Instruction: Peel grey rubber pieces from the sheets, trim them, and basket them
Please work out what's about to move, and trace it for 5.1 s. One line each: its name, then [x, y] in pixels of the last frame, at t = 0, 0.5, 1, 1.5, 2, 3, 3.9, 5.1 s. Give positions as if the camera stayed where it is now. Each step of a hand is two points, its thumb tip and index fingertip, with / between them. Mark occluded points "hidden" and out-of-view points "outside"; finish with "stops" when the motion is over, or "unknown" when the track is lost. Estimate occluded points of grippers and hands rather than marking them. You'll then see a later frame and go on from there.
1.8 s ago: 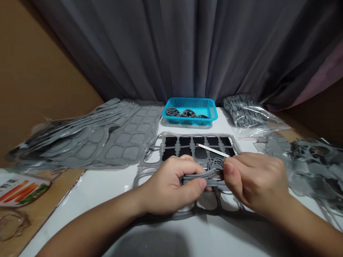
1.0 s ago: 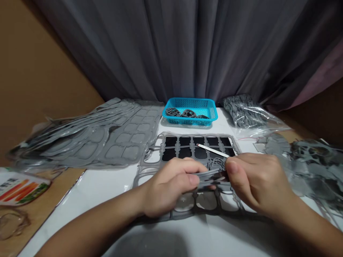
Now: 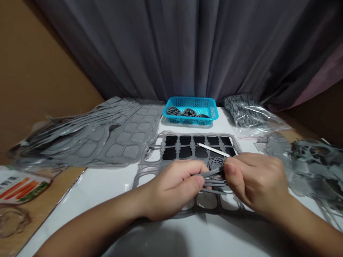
bundle of grey rubber strips: [208, 179] [209, 179] [209, 178] [208, 178] [209, 177] [215, 176] [201, 155] [216, 173]
small dark thread snips: [222, 174] [221, 174] [219, 174] [215, 175] [246, 168] [243, 154] [233, 164] [247, 145]
left hand: [206, 177]/[205, 193] [206, 178]/[204, 194] [206, 177]/[203, 192] [206, 178]/[209, 194] [207, 176]/[208, 191] [211, 178]/[205, 196] [199, 146]/[201, 168] [213, 174]/[212, 190]
right hand: [226, 164]/[234, 181] [226, 165]/[235, 182] [225, 164]/[233, 180] [219, 166]/[231, 179] [264, 174]/[239, 173] [235, 182]/[241, 173] [220, 162]/[225, 163] [233, 178]/[243, 165]

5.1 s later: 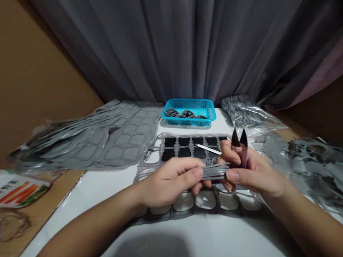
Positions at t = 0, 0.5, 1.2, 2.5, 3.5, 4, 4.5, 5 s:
bundle of grey rubber strips: [212, 172] [209, 174] [211, 182] [210, 182] [210, 182] [209, 181] [209, 184] [206, 186]
small dark thread snips: [241, 145] [250, 157] [229, 174] [226, 174] [223, 177] [238, 177] [225, 179] [221, 182]
left hand: [208, 173]/[209, 189] [205, 173]/[201, 188] [206, 189]/[211, 195] [208, 187]/[212, 191] [211, 185]/[215, 195] [210, 184]/[202, 192] [215, 206]/[204, 200] [216, 207]/[203, 202]
right hand: [227, 177]/[238, 165] [283, 165]/[243, 169] [235, 163]/[245, 184] [233, 164]/[241, 186] [225, 167]/[237, 184] [243, 162]/[248, 183] [228, 165]/[238, 186] [225, 168]/[233, 188]

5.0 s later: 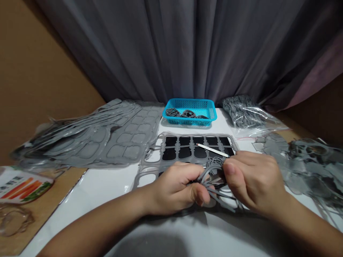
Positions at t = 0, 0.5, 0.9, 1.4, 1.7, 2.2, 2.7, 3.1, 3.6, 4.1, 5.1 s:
small dark thread snips: [221, 179] [220, 180] [238, 173] [230, 154] [251, 127] [236, 150] [252, 155] [267, 150] [264, 154] [227, 180] [237, 169]
left hand: [216, 202]/[204, 198] [217, 205]/[204, 200] [213, 197]/[202, 198] [220, 195]/[204, 196] [215, 189]/[209, 189] [220, 201]/[207, 193] [218, 198]/[203, 193] [217, 194]/[203, 198] [214, 200]/[206, 199] [214, 198]/[207, 202] [211, 196]/[205, 200]
right hand: [226, 165]/[233, 185] [224, 167]/[235, 188] [244, 160]/[246, 182] [212, 182]/[229, 167] [227, 144]/[246, 141] [215, 172]/[235, 163] [222, 175]/[249, 168] [224, 171]/[257, 164] [263, 161]/[256, 169] [232, 165]/[237, 184] [242, 156]/[246, 178]

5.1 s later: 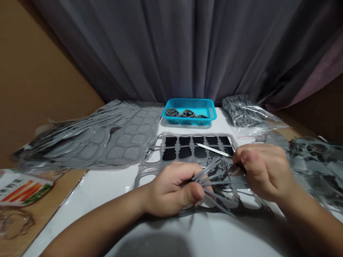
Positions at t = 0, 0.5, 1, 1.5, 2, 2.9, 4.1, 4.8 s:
bundle of grey rubber strips: [205, 181] [202, 176] [204, 175] [204, 173] stops
small dark thread snips: [237, 169] [229, 173] [229, 172] [227, 171] [225, 170] [232, 167] [227, 171] [229, 172]
left hand: [211, 198]/[205, 202] [207, 183]/[216, 180] [208, 186]/[217, 182] [207, 184]/[214, 184] [209, 180]/[213, 183] [209, 179]/[217, 182] [208, 185]/[218, 180] [211, 184]/[217, 182]
right hand: [242, 156]/[246, 179] [238, 160]/[248, 183] [236, 158]/[247, 183] [234, 159]/[244, 180] [230, 161]/[241, 178] [240, 155]/[249, 179] [235, 159]/[246, 182] [236, 160]/[247, 181]

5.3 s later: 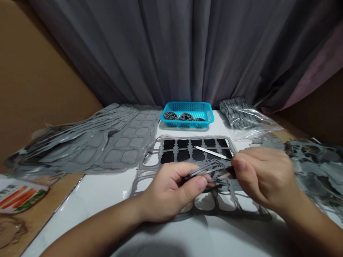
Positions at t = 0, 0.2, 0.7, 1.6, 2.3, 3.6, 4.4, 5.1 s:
bundle of grey rubber strips: [202, 173] [201, 172] [202, 171] [204, 171] [203, 170] [203, 166] [201, 160] [208, 174]
small dark thread snips: [229, 172] [225, 176] [222, 174] [224, 173] [228, 170] [231, 156] [240, 134] [240, 151]
left hand: [209, 181]/[215, 185] [207, 181]/[212, 182] [207, 181]/[210, 183] [208, 181]/[213, 190] [203, 179]/[215, 181] [208, 175]/[209, 183] [202, 167]/[212, 162] [200, 172]/[209, 180]
right hand: [234, 160]/[247, 183] [230, 163]/[243, 185] [227, 162]/[240, 181] [229, 162]/[243, 181] [234, 159]/[246, 179] [212, 165]/[230, 168] [229, 141]/[233, 144] [222, 184]/[235, 167]

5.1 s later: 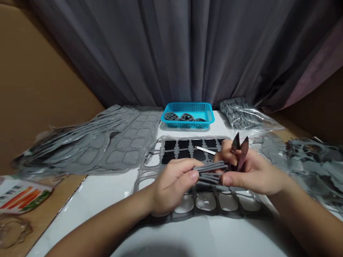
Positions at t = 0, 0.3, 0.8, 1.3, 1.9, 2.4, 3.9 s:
bundle of grey rubber strips: [208, 173] [209, 175] [206, 178] stops
small dark thread snips: [240, 151] [245, 152] [254, 154] [224, 178] [223, 176] [231, 173] [224, 176]
left hand: [200, 171]/[210, 180] [201, 179]/[206, 185] [198, 180]/[204, 187] [201, 187]/[208, 189] [201, 186]/[207, 190] [199, 185]/[209, 190] [205, 191]/[210, 193]
right hand: [222, 183]/[235, 166] [224, 188]/[241, 168] [300, 154]/[253, 168] [228, 166]/[241, 184] [227, 166]/[236, 184] [239, 162]/[243, 182] [227, 166]/[240, 184]

